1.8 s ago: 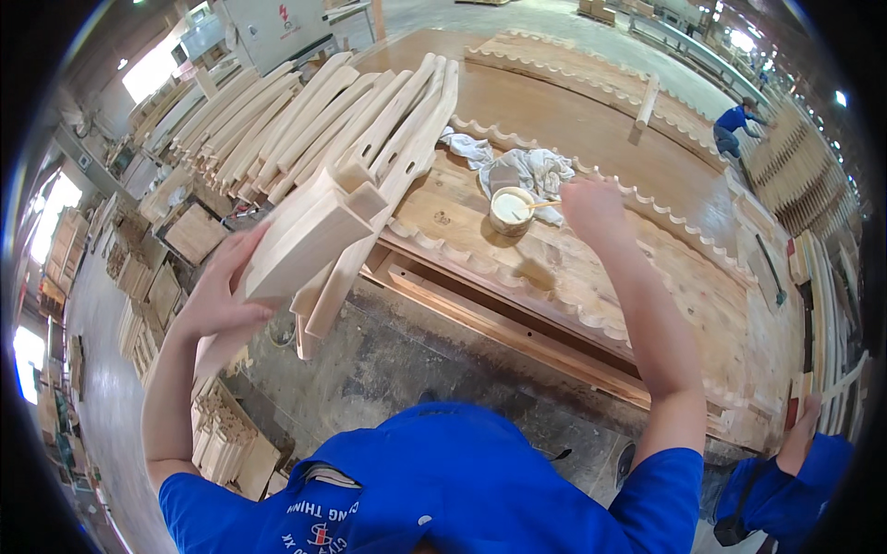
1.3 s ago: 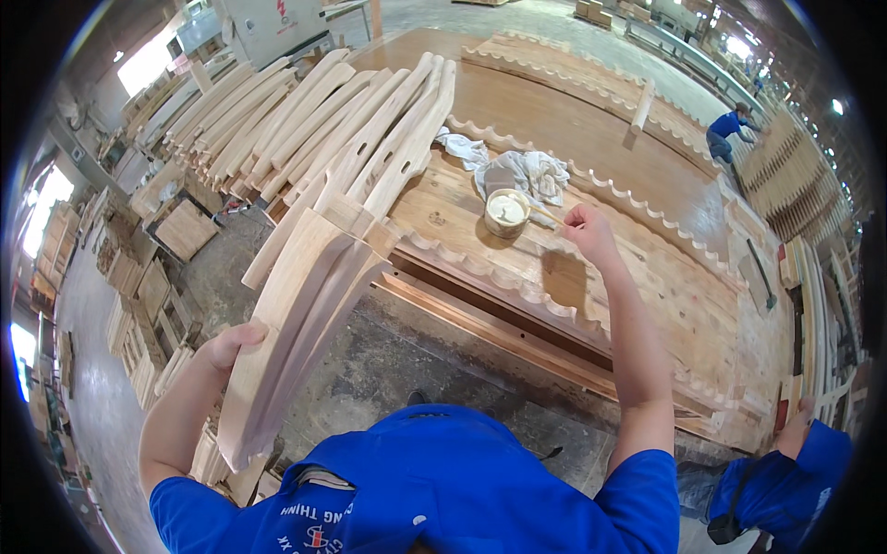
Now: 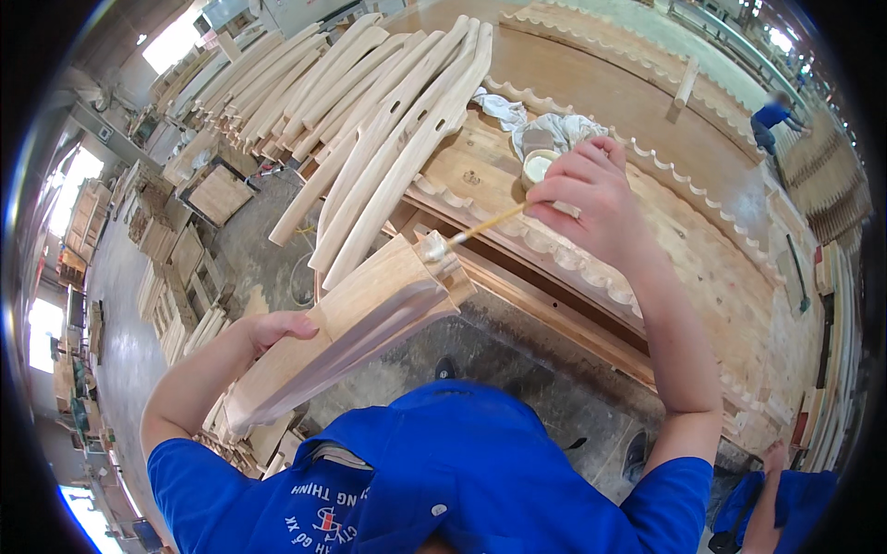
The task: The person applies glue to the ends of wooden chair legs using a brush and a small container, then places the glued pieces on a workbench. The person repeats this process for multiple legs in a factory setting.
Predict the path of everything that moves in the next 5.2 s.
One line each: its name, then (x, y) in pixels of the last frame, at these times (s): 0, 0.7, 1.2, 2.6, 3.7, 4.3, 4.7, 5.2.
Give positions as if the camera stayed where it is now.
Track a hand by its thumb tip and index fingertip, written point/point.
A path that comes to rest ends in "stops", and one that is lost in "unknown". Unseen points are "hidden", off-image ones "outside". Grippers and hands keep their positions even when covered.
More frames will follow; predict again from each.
bundle of pale wooden chair legs: (346, 330) (354, 329) (355, 335) (360, 327) (722, 200) (803, 408) (759, 384) (761, 398)
thin wooden-handled glue brush: (492, 222) (495, 235) (523, 273) (510, 275) hidden (626, 249) stops
left hand: (312, 332)/(349, 335) (298, 334)/(346, 337) (300, 340)/(346, 340) (306, 327)/(350, 335) (669, 121)/(670, 144) (705, 311)/(702, 247) (503, 316)/(476, 274) (510, 324)/(502, 297)
right hand: (535, 208)/(543, 203) (531, 231)/(539, 227) (557, 264)/(569, 261) (559, 274)/(561, 267) (619, 274)/(703, 163) (796, 409)/(809, 376) (763, 377)/(757, 373) (777, 360)/(788, 345)

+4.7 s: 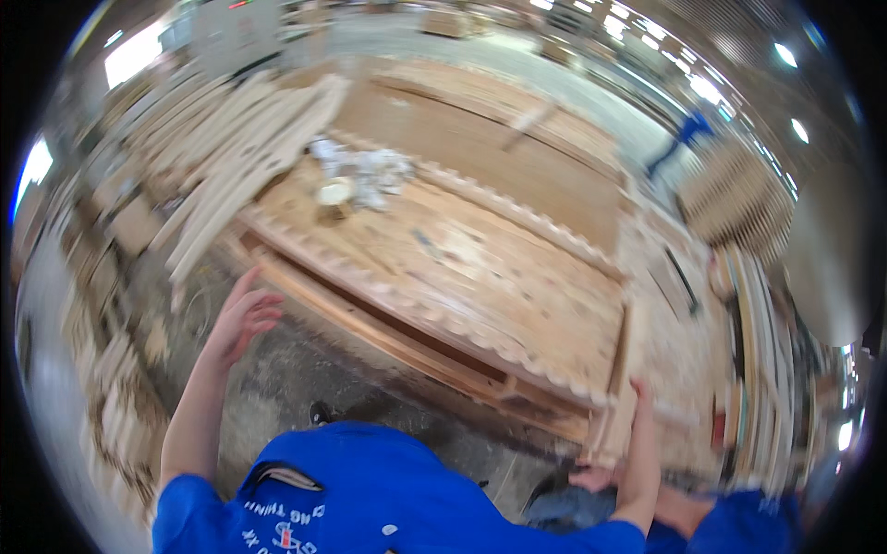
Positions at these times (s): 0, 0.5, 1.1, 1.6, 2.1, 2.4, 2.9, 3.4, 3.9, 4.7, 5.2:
bundle of pale wooden chair legs: hidden (168, 108) (168, 108) (168, 108) (168, 108) (168, 108) (176, 107) (161, 122) (151, 137) (116, 216) (160, 171)
left hand: (261, 292)/(259, 269) (277, 307)/(285, 292) (155, 352)/(162, 342) (134, 419)/(137, 413) (105, 374)/(109, 373) (103, 304)/(107, 300) (110, 276)/(116, 273) (125, 144)/(134, 140) (123, 145)/(136, 146) (96, 203)/(114, 190) (116, 165)/(138, 151)
right hand: (631, 375)/(624, 373) (638, 351)/(650, 334) (216, 342)/(211, 329) (104, 237)/(108, 235) (124, 156)/(129, 156) (135, 133)/(149, 132) (142, 123)/(163, 119) (129, 141)/(150, 138) (120, 148)/(128, 151) (82, 287)/(94, 255) (151, 370)/(175, 352)

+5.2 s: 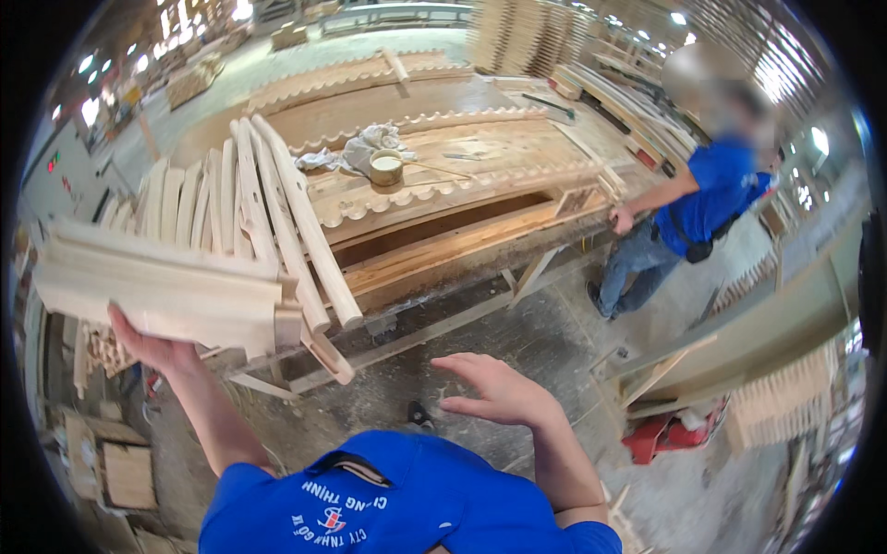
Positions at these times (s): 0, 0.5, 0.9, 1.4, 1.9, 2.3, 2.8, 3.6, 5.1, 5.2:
thin wooden-handled glue brush: (441, 170) (441, 170) (424, 172) (413, 159) (397, 153) (403, 156) (391, 167) (408, 210) (453, 254) (450, 250)
bundle of pale wooden chair legs: (166, 288) (261, 98) (321, 113) (281, 171) (274, 287) (268, 300) (272, 312) (298, 359) (312, 386) (310, 384)
left hand: (116, 301)/(130, 269) (302, 113)/(239, 99) (352, 129)/(288, 112) (257, 153)/(218, 188) (230, 301)/(225, 334) (232, 293)/(222, 360) (234, 305)/(233, 388) (250, 367)/(247, 410) (263, 420)/(262, 421) (262, 420)/(261, 420)
right hand: (445, 406)/(439, 359) (491, 231)/(483, 211) (439, 179)/(436, 175) (424, 158)/(425, 162) (403, 145)/(405, 147) (416, 155)/(417, 159) (410, 158)/(406, 164) (433, 196)/(430, 192) (467, 239)/(466, 236) (465, 235)/(463, 233)

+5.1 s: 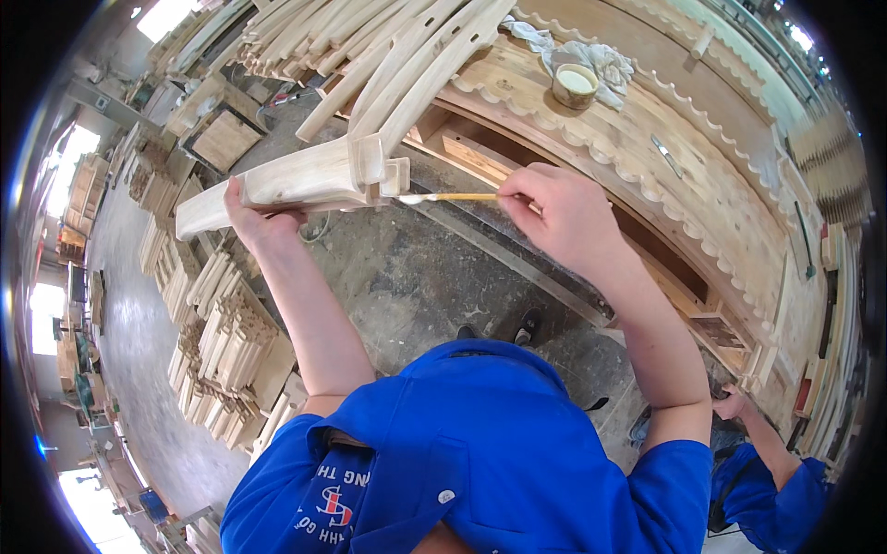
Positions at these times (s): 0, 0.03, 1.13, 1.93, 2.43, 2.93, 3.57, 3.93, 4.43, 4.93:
thin wooden-handled glue brush: (471, 197) (474, 190) (464, 202) (431, 240) (430, 254) (612, 76) (612, 96) (612, 97) (474, 159) (428, 202)
bundle of pale wooden chair legs: (291, 183) (291, 181) (251, 220) (249, 250) (239, 252) (244, 212) (252, 190) (262, 168) (253, 187) (234, 217)
left hand: (232, 173)/(256, 175) (231, 173)/(256, 174) (206, 247)/(217, 176) (192, 225)/(187, 212) (182, 257)/(179, 211) (212, 261)/(220, 172) (220, 248)/(210, 153) (220, 229)/(214, 127) (211, 241)/(188, 148) (194, 266)/(167, 178)
right hand: (509, 201)/(514, 198) (512, 196)/(516, 193) (514, 214)/(513, 207) (475, 250)/(476, 239) (480, 257)/(474, 245) (637, 79)/(639, 82) (627, 112)/(627, 114) (625, 110)/(626, 109) (520, 155)/(517, 156) (473, 194)/(476, 184)

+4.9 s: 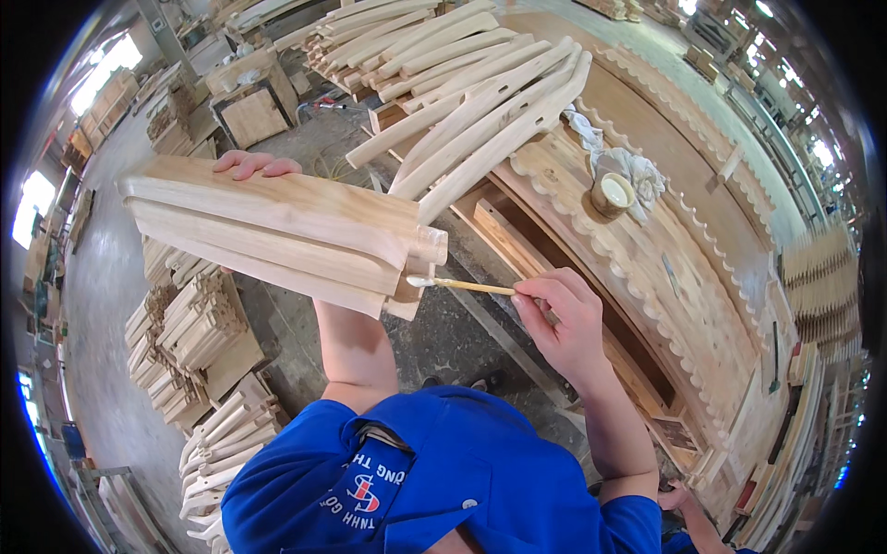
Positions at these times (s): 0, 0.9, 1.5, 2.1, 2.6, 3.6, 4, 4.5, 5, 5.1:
thin wooden-handled glue brush: (478, 287) (463, 304) (449, 330) (652, 200) (643, 214) (634, 183) (624, 189) (601, 225) (582, 241) (575, 265)
bundle of pale wooden chair legs: (280, 231) (268, 246) (260, 249) (227, 96) (343, 141) (424, 140) (402, 153) (375, 170) (363, 178) (361, 184)
left hand: (223, 267)/(218, 157) (214, 288)/(197, 189) (200, 286)/(194, 182) (259, 162)/(180, 135) (299, 167)/(305, 139) (391, 152)/(439, 140) (365, 165)/(410, 151) (335, 184)/(370, 168) (324, 189)/(355, 175) (320, 190)/(350, 176)
right hand: (520, 293)/(526, 285) (499, 319)/(502, 314) (496, 331)/(498, 325) (669, 200)/(666, 200) (653, 222)/(653, 224) (666, 205)/(668, 200) (657, 223)/(664, 218) (636, 246)/(639, 241) (622, 263)/(626, 258) (625, 280)/(630, 275)

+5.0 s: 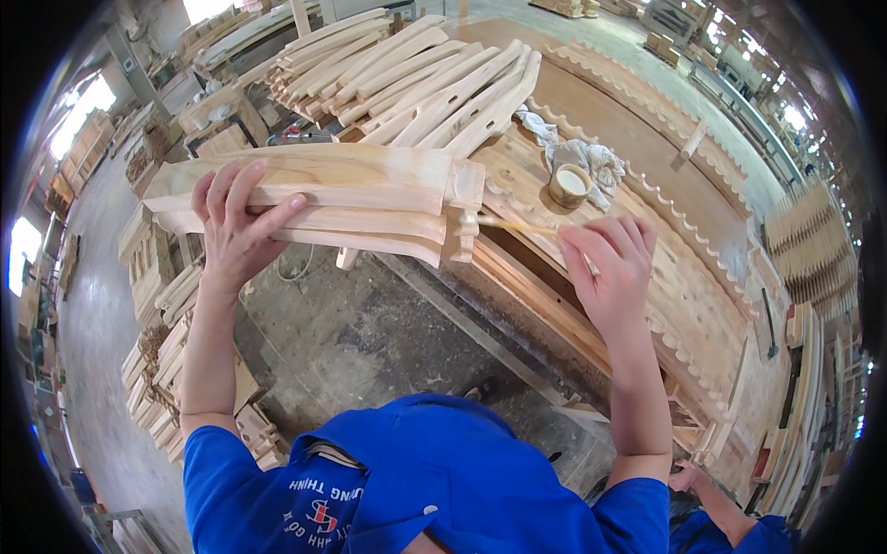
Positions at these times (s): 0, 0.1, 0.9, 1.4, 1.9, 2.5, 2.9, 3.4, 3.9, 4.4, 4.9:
thin wooden-handled glue brush: (524, 227) (520, 251) (503, 254) (600, 187) (599, 186) (599, 197) (531, 228) (491, 256) (486, 286) (491, 301) (473, 294)
bundle of pale wooden chair legs: (316, 198) (315, 204) (306, 203) (320, 220) (361, 282) (388, 322) (375, 329) (366, 347) (349, 359) (344, 362) (341, 361)
left hand: (285, 213)/(305, 195) (282, 215)/(301, 197) (273, 221)/(288, 195) (285, 272)/(300, 189) (330, 336)/(359, 284) (353, 315)/(372, 339) (352, 324)/(374, 347) (337, 355)/(366, 359) (322, 373)/(354, 365) (312, 372)/(344, 369) (303, 370)/(339, 368)
right hand: (568, 242)/(570, 237) (574, 258)/(576, 252) (557, 263)/(551, 254) (631, 206)/(629, 204) (616, 191)/(615, 193) (608, 217)/(607, 215) (569, 230)/(563, 228) (527, 252)/(531, 248) (521, 269)/(526, 266) (527, 287)/(532, 285) (509, 288)/(511, 283)

